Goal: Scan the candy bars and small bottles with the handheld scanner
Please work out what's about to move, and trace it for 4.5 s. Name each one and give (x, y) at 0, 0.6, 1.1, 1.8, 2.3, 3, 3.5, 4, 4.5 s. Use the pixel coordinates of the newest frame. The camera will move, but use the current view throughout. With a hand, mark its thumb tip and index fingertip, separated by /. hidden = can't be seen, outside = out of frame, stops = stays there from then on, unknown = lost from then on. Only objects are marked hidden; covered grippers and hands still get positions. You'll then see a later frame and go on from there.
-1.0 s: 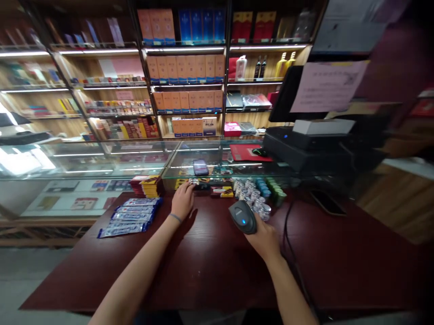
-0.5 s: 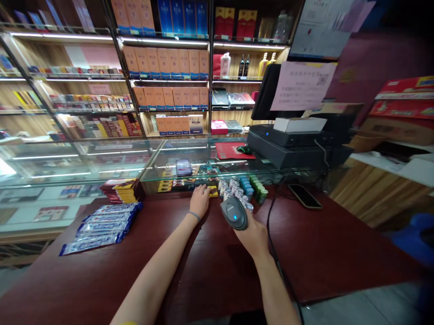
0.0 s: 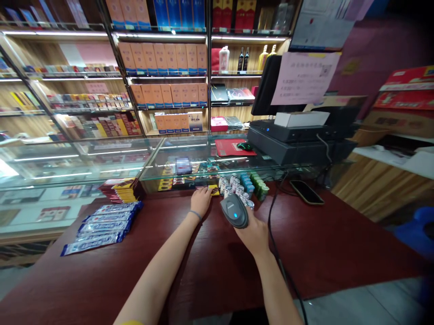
gray handheld barcode scanner: (235, 211) (234, 210) (219, 218) (208, 229) (208, 226) (211, 226) (213, 226) (220, 221) (238, 212)
yellow and red candy bar: (212, 190) (195, 193) (167, 198) (168, 198) (168, 197) (118, 183) stops
left hand: (211, 195)/(214, 190) (192, 194)/(191, 191) (169, 201)/(166, 198) (168, 202)/(165, 197) (166, 199)/(164, 200) (113, 186)/(118, 181) (117, 189)/(124, 181) (126, 186)/(122, 174) (203, 194)/(205, 186)
right hand: (237, 217)/(241, 209) (236, 218)/(240, 208) (224, 225)/(226, 212) (217, 238)/(213, 226) (216, 235)/(214, 223) (218, 232)/(216, 222) (222, 231)/(218, 219) (225, 227)/(225, 216) (240, 218)/(243, 207)

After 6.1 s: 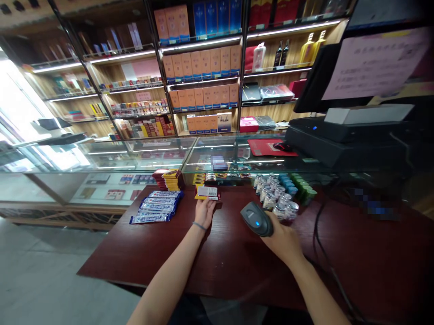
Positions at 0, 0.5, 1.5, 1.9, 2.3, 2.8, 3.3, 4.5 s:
gray handheld barcode scanner: (257, 219) (247, 227) (249, 226) (249, 226) (250, 225) (275, 217) (331, 216) (251, 219)
yellow and red candy bar: (207, 193) (206, 192) (169, 170) stops
small white bottle with green label: hidden hidden hidden hidden hidden hidden (277, 205) (207, 201)
left hand: (209, 196)/(206, 193) (208, 196)/(204, 190) (163, 175)/(166, 170) (163, 175)/(169, 173) (165, 178)/(171, 172) (202, 185)/(196, 173) (284, 215)/(277, 196) (204, 198)/(204, 189)
right hand: (264, 227)/(263, 213) (258, 236)/(252, 224) (260, 233)/(254, 220) (261, 232)/(255, 219) (260, 233)/(255, 219) (276, 223)/(280, 213) (326, 226)/(333, 218) (256, 226)/(254, 216)

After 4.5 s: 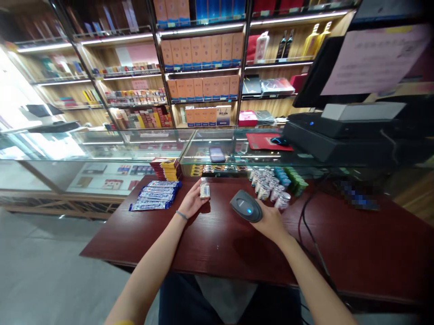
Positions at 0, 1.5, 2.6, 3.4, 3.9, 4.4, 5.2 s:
gray handheld barcode scanner: (246, 207) (246, 214) (257, 208) (342, 221) (325, 220) (261, 201) (237, 212)
small white bottle with green label: (205, 190) (191, 176) (195, 171) (190, 170) stops
small white bottle with purple label: (283, 201) (283, 201) (283, 201) (283, 201) (275, 201) (210, 186) (199, 186)
left hand: (202, 187)/(203, 179) (193, 179)/(190, 171) (200, 174)/(196, 167) (293, 211)/(286, 190) (284, 208)/(278, 195) (207, 185)/(205, 175) (200, 186)/(194, 175)
right hand: (251, 213)/(249, 204) (255, 220)/(249, 209) (261, 212)/(260, 202) (339, 232)/(348, 224) (326, 229)/(333, 222) (265, 207)/(265, 196) (246, 218)/(241, 207)

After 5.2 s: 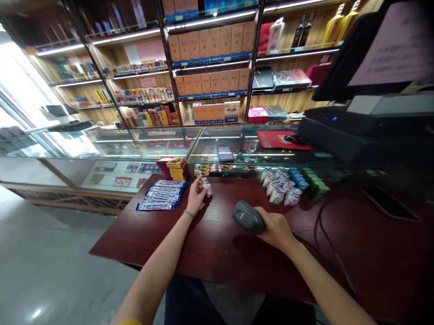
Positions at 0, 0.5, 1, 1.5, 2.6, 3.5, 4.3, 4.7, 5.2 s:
gray handheld barcode scanner: (248, 218) (256, 215) (260, 214) (263, 213) (336, 222) (294, 216) (243, 220) (247, 217) (252, 216)
small white bottle with purple label: (207, 188) (207, 184) (210, 172) stops
small white bottle with green label: hidden hidden hidden hidden (277, 191) (237, 188) (202, 187) (196, 185) (197, 177)
left hand: (207, 188)/(202, 176) (209, 191)/(209, 179) (212, 177)/(211, 166) (212, 176)/(211, 165) (286, 202)/(276, 182) (236, 189)/(230, 178) (203, 189)/(199, 178) (200, 188)/(195, 179) (200, 182)/(198, 174)
right hand: (258, 225)/(252, 213) (263, 222)/(259, 211) (271, 222)/(264, 208) (273, 220)/(266, 207) (339, 234)/(342, 221) (302, 221)/(297, 211) (253, 227)/(246, 215) (259, 225)/(252, 212) (262, 224)/(255, 212)

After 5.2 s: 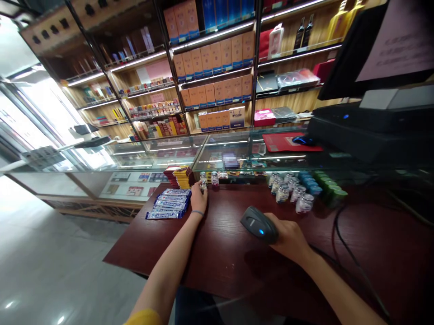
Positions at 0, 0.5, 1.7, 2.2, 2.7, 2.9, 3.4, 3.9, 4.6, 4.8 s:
gray handheld barcode scanner: (259, 225) (261, 226) (356, 245) (390, 257) (337, 236) (303, 224) (258, 222) (262, 224) (265, 223) (266, 223)
small white bottle with purple label: (304, 204) (304, 204) (304, 204) (305, 204) (270, 199) (240, 197) (221, 196) (216, 193) (216, 183) (216, 183)
left hand: (206, 189)/(203, 182) (206, 186)/(203, 177) (291, 206)/(282, 186) (316, 217)/(310, 196) (274, 207)/(266, 187) (241, 201)/(235, 184) (220, 198)/(216, 183) (219, 199)/(214, 188) (219, 187)/(216, 180) (220, 188)/(217, 179)
right hand: (271, 233)/(262, 220) (272, 233)/(263, 218) (368, 259)/(364, 243) (406, 274)/(402, 254) (348, 249)/(344, 231) (313, 234)/(309, 218) (268, 230)/(262, 218) (275, 233)/(266, 218) (278, 233)/(269, 218) (279, 232)/(270, 217)

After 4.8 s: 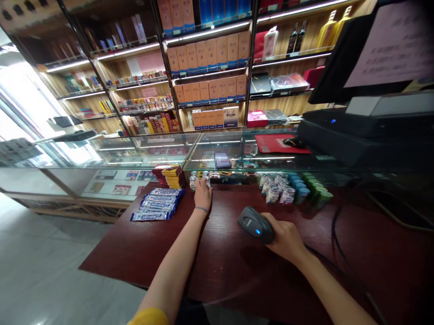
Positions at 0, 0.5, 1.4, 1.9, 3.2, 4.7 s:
gray handheld barcode scanner: (256, 225) (263, 220) (324, 201) (315, 202) (249, 235) (255, 227)
small white bottle with green label: hidden (273, 196) (277, 193) (256, 194) (203, 198) (190, 191)
left hand: (211, 188)/(208, 179) (214, 187)/(208, 176) (285, 206)/(281, 189) (256, 198)/(251, 184) (204, 200)/(199, 187) (196, 192)/(187, 183)
right hand: (268, 234)/(259, 219) (272, 227)/(267, 215) (318, 209)/(329, 201) (310, 210)/(319, 204) (262, 242)/(252, 225) (266, 235)/(258, 219)

